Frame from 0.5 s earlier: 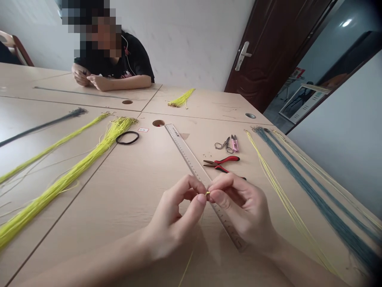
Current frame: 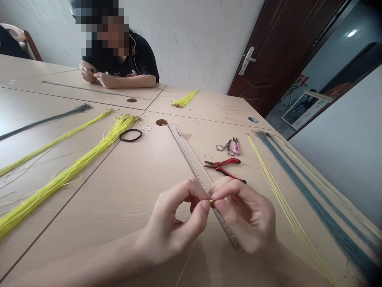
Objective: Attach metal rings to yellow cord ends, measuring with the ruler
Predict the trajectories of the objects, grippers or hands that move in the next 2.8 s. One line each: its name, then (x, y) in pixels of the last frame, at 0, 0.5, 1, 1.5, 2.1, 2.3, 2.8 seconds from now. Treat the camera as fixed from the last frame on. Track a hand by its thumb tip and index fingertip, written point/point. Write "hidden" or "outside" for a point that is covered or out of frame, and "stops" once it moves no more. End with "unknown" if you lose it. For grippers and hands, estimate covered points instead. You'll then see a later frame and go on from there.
single yellow cord: (211, 204) (213, 210) (214, 213) (214, 215) (213, 213) (212, 211) (212, 206)
left hand: (206, 200)/(205, 215) (205, 209)/(206, 223) (206, 213)/(207, 224) (207, 215)/(209, 226) (205, 212)/(205, 221) (203, 210)/(203, 220) (206, 207)/(203, 218)
right hand: (217, 203)/(215, 205) (220, 211)/(218, 212) (220, 212)/(218, 216) (219, 214)/(217, 218) (221, 214)/(218, 218) (220, 211)/(216, 215) (220, 205)/(216, 207)

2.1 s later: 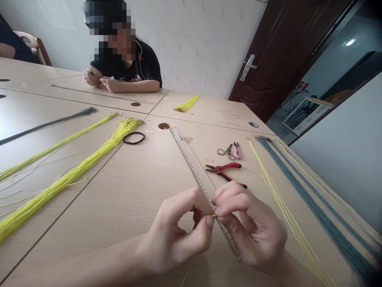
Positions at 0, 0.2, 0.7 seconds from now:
right hand: (222, 218)/(219, 221) (221, 214)/(217, 218) (221, 209)/(217, 211)

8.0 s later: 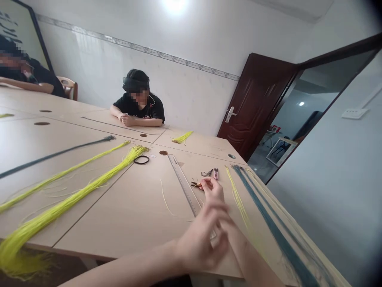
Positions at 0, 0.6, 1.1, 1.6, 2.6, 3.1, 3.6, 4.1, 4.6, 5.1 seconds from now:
single yellow cord: (169, 210) (196, 202) (199, 242) (189, 202) (174, 236) (170, 238) (168, 240) stops
left hand: (229, 233)/(230, 221) (201, 199)/(203, 204) unknown
right hand: (201, 180)/(200, 183) (207, 176)/(205, 179) (206, 177)/(205, 180) (198, 183)/(197, 187) (191, 190)/(192, 193) (193, 189)/(193, 191) (194, 188)/(195, 190) (193, 190)/(193, 191) (195, 188)/(194, 190) (194, 192)/(193, 193)

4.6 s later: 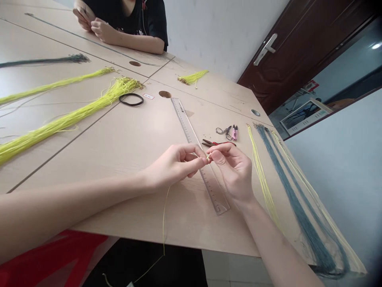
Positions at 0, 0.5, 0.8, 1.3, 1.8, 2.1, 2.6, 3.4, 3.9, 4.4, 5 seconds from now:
left hand: (212, 159)/(204, 168) (212, 164)/(203, 176) (209, 174)/(201, 182) (208, 167)/(198, 174) (206, 162)/(199, 171) (204, 164)/(199, 171) (203, 164)/(199, 171) (202, 163)/(197, 169) (200, 165)/(198, 170) (202, 164)/(200, 171) (204, 163)/(202, 170)
right hand: (213, 152)/(211, 153) (210, 157)/(208, 159) (211, 165)/(209, 168) (212, 157)/(212, 160) (208, 156)/(206, 162) (206, 157)/(205, 161) (205, 157)/(204, 164) stops

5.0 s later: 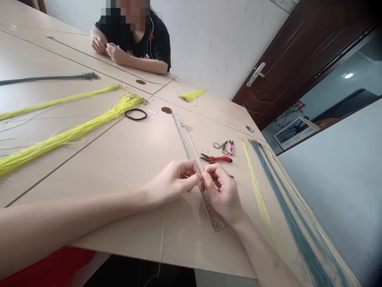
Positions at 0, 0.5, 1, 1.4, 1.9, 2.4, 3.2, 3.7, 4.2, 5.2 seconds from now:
right hand: (203, 174)/(203, 179) (203, 175)/(202, 178) (203, 174)/(204, 179) (203, 177)/(205, 182) (204, 178)/(206, 182) (206, 172)/(205, 177) (197, 179)/(198, 170) (199, 180)/(199, 171) (200, 180)/(200, 175) (203, 181)/(200, 175)

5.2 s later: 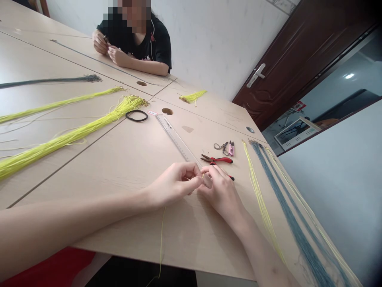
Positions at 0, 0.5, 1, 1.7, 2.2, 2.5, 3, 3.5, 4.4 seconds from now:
clear plastic ruler: (191, 159) (193, 161) (196, 162) (182, 165) (188, 183) (192, 174) (199, 175) (206, 176) (254, 158)
left hand: (202, 181)/(197, 188) (201, 180)/(199, 188) (201, 181)/(198, 188) (199, 181)/(199, 188) (199, 179)/(198, 186) (202, 171)/(198, 179) (203, 176)/(199, 185) stops
right hand: (204, 182)/(201, 176) (204, 179)/(202, 175) (210, 174)/(203, 167) (202, 179)/(197, 175) (194, 186)/(190, 187) (198, 176)/(193, 173) (201, 173)/(197, 175) (203, 173)/(203, 164) (231, 172)/(252, 158)

